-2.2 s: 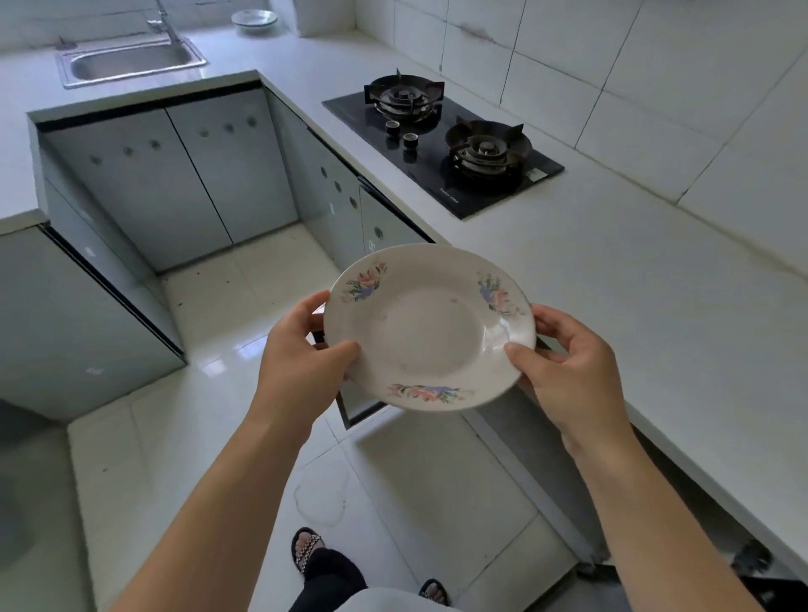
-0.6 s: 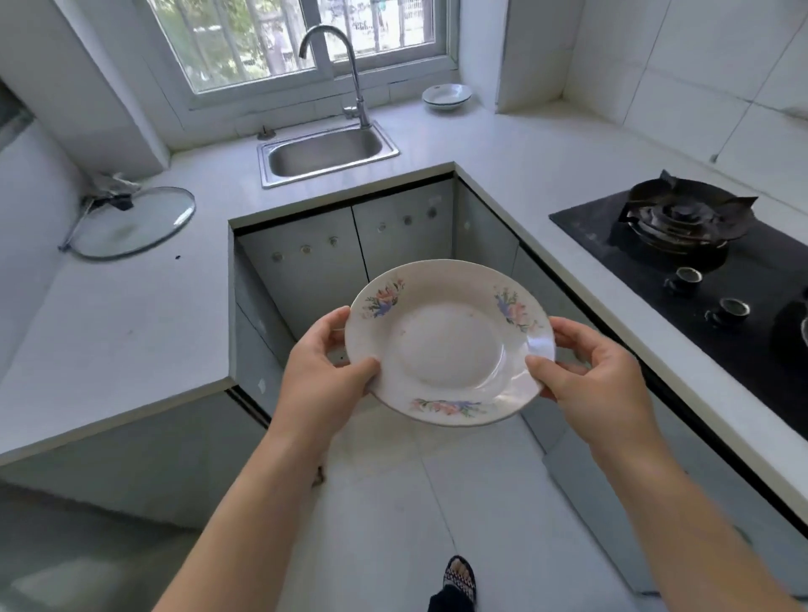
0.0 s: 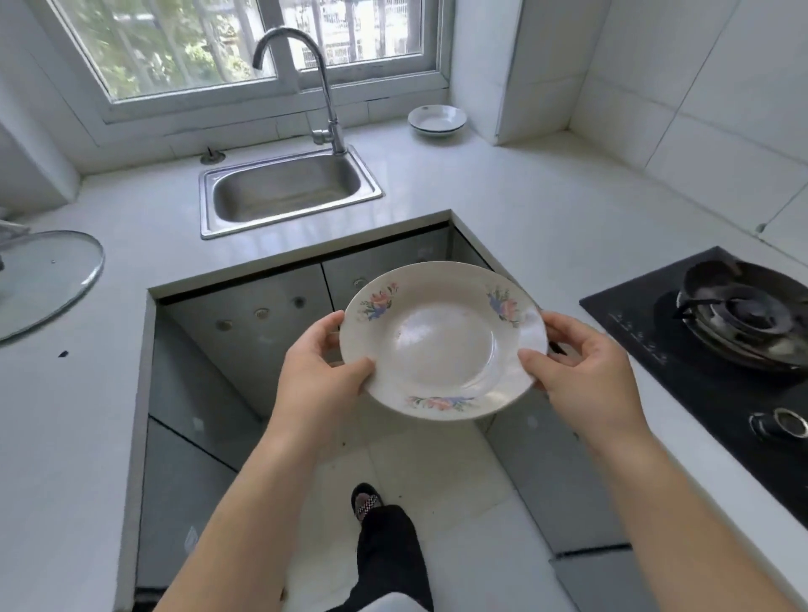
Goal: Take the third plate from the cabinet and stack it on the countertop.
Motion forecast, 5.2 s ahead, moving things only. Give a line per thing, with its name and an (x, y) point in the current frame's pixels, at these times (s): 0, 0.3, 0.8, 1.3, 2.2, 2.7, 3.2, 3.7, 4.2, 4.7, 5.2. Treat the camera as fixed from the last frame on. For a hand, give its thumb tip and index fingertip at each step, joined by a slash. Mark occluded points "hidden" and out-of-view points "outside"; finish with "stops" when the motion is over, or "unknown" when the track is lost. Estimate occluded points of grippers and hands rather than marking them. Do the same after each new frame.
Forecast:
white floral plate: (443, 341) (409, 209) (401, 138) (427, 89) (440, 113) (439, 121) (437, 123) (437, 112) stops
left hand: (367, 360)/(350, 309) (349, 205)/(338, 170) (355, 123)/(353, 98) (398, 78)/(400, 50) (421, 106)/(418, 100) (420, 113)/(418, 107) (418, 112)/(412, 111) (429, 113)/(431, 117) (429, 121)/(431, 124) (428, 123)/(430, 125) (428, 98)/(428, 102)
right hand: (521, 352)/(532, 312) (458, 205)/(459, 174) (436, 131)/(438, 111) (456, 87)/(455, 67) (463, 105)/(463, 98) (460, 115)/(462, 111) (459, 114)/(462, 113) (442, 118)/(443, 119) (445, 130)/(444, 128) (444, 125)/(444, 123) (440, 103)/(443, 99)

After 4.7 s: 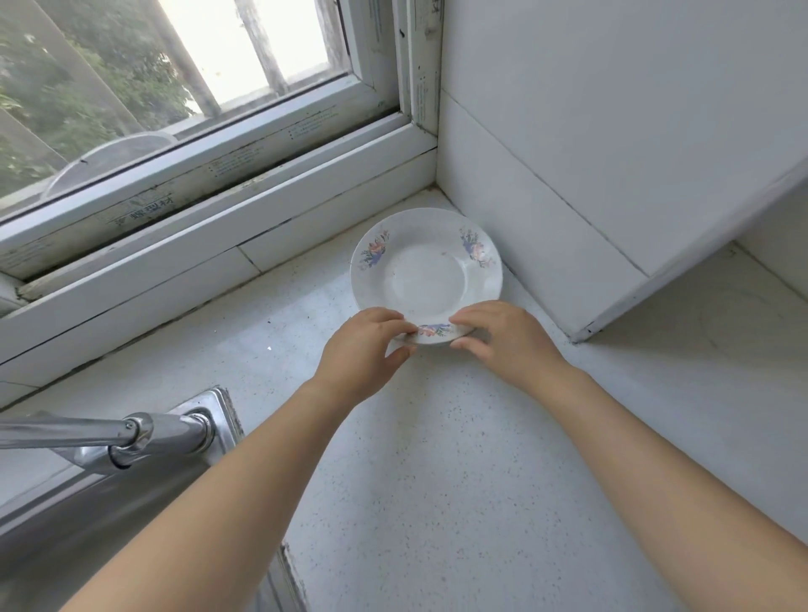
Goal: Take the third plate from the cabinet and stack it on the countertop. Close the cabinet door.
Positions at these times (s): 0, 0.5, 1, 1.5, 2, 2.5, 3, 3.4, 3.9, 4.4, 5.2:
left hand: (413, 342)/(416, 328) (417, 431)/(416, 400) outside outside unknown
right hand: (455, 341)/(452, 318) (466, 457)/(468, 395) outside unknown

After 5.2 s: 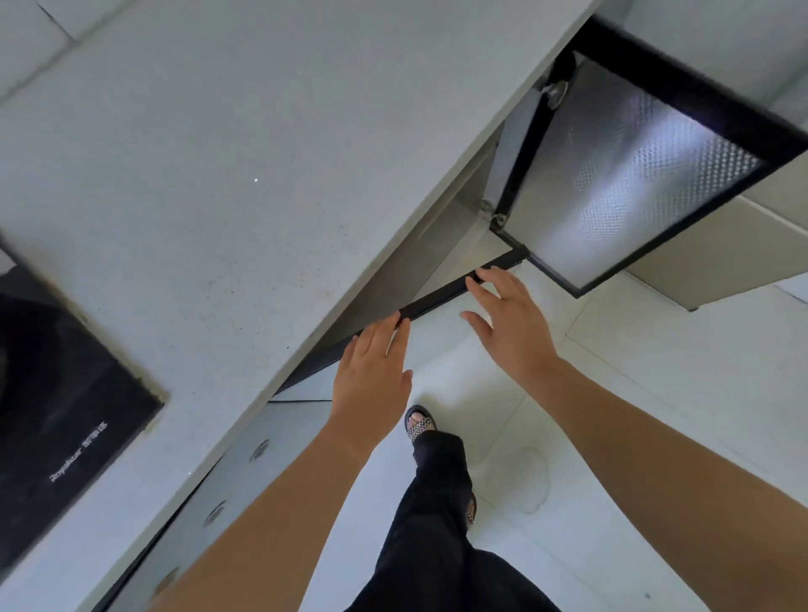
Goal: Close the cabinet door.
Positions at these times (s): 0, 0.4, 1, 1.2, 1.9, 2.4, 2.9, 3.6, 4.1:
gray cabinet door with black frame: (417, 341) (401, 322) (359, 307) stops
gray cabinet door with black frame: (631, 170) (631, 170) (631, 170) (625, 151) (610, 160) (617, 156) (588, 160) (556, 162) (556, 127)
left hand: (410, 360)/(403, 308) (445, 288)/(436, 240) (644, 133)/(635, 109) (720, 100)/(705, 83) (763, 80)/(747, 71) (737, 95)/(722, 100) (681, 133)/(667, 139) (612, 145)/(610, 105) (584, 146)/(574, 127)
right hand: (468, 310)/(473, 280) (485, 249)/(488, 217) (775, 113)/(772, 99) outside (807, 121)/(794, 127) (793, 137)/(783, 140) (704, 186)/(701, 184) (688, 129)/(683, 127) (612, 96)/(588, 94)

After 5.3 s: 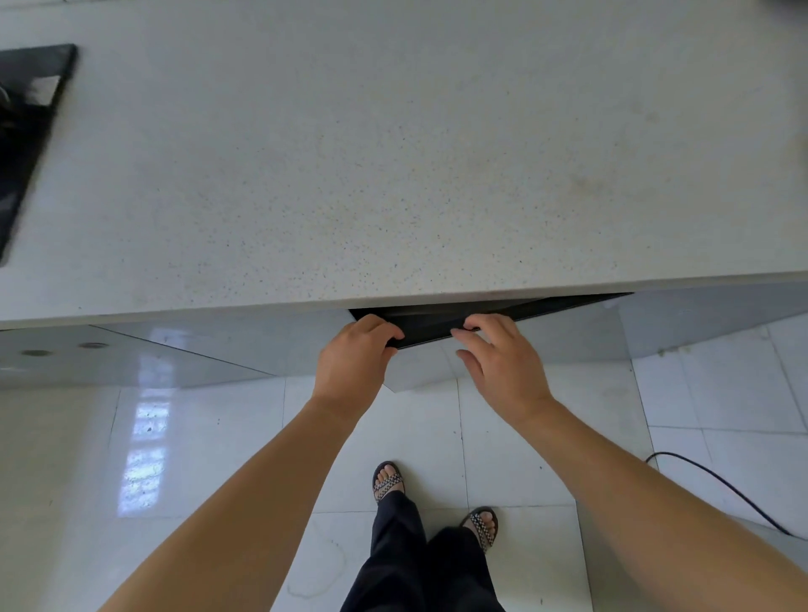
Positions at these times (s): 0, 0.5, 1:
left hand: (390, 340)/(397, 327) (391, 417)/(412, 367) (385, 365)/(401, 327)
right hand: (466, 351)/(461, 331) (454, 391)/(455, 352) (449, 352)/(451, 318)

